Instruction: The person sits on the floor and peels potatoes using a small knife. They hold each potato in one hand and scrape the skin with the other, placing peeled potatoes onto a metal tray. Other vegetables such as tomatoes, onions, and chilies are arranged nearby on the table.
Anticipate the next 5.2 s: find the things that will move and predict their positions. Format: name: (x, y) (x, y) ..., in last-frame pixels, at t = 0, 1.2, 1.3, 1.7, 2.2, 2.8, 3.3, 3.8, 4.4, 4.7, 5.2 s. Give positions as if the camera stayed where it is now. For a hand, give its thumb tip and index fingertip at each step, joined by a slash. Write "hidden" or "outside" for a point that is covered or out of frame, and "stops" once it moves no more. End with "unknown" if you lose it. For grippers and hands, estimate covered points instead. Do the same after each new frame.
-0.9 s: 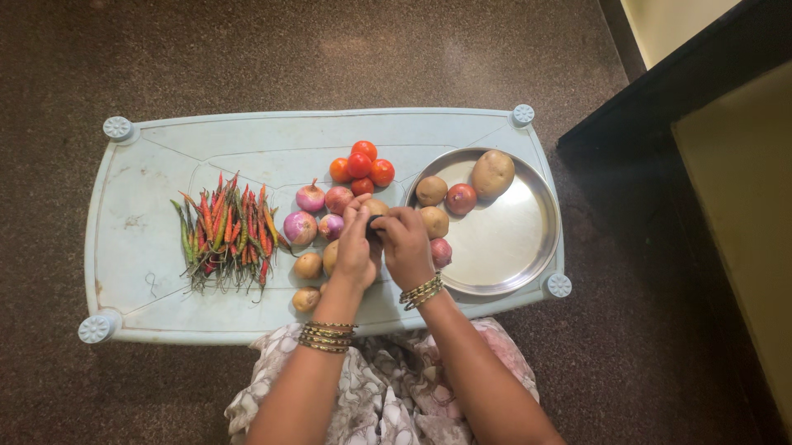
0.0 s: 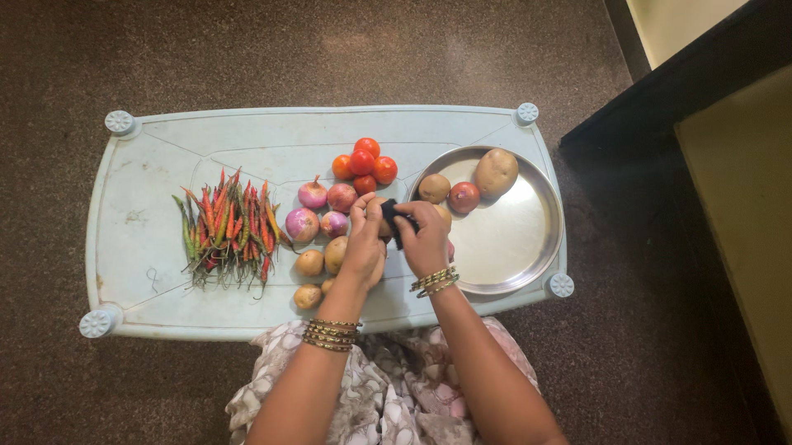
round brown potato: (382, 219) (404, 228) (401, 225) (387, 226) (381, 215) (393, 229) (372, 212) (399, 232) (377, 216) (389, 230) (393, 228)
small black scrubbing cloth: (391, 218) (412, 212) (412, 212) (396, 220) (380, 219) (397, 211) (387, 219) (407, 209) (373, 229) (387, 223) (401, 215)
left hand: (371, 206)/(373, 195) (412, 231)/(403, 208) (408, 226)/(400, 204) (378, 212)/(382, 199) (368, 208)/(376, 195) (381, 213)/(387, 205) (351, 203)/(377, 201) (390, 215)/(400, 208) (344, 202)/(374, 196) (363, 208)/(392, 206) (381, 210)/(387, 200)
right hand: (397, 217)/(399, 209) (418, 208)/(413, 203) (418, 209)/(413, 204) (403, 222)/(400, 209) (391, 225)/(385, 214) (410, 216)/(403, 205) (397, 224)/(397, 215) (415, 215)/(408, 201) (381, 239)/(370, 227) (399, 229)/(388, 215) (411, 217)/(406, 205)

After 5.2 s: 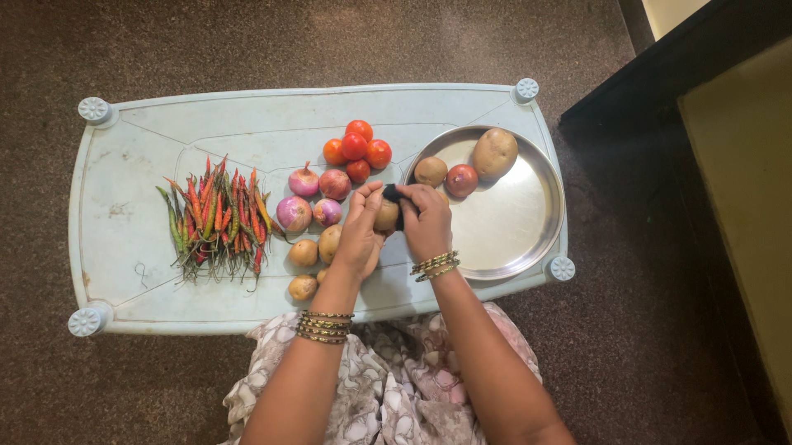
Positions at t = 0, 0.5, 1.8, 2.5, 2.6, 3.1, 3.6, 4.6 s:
round brown potato: (386, 213) (364, 198) (367, 196) (397, 213) (392, 212) (367, 198) (398, 218) (360, 199)
small black scrubbing cloth: (394, 199) (361, 216) (371, 217) (408, 195) (398, 196) (368, 216) (406, 201) (375, 215)
left hand: (373, 195)/(379, 184) (339, 188)/(356, 178) (354, 188)/(360, 178) (405, 211)/(395, 194) (392, 204)/(388, 191) (352, 186)/(360, 174) (406, 216)/(395, 192) (339, 190)/(363, 185)
right hand: (404, 202)/(399, 189) (369, 227)/(361, 216) (379, 214)/(374, 205) (413, 193)/(406, 188) (408, 196)/(406, 188) (381, 217)/(374, 205) (414, 195)/(406, 193) (386, 217)/(383, 210)

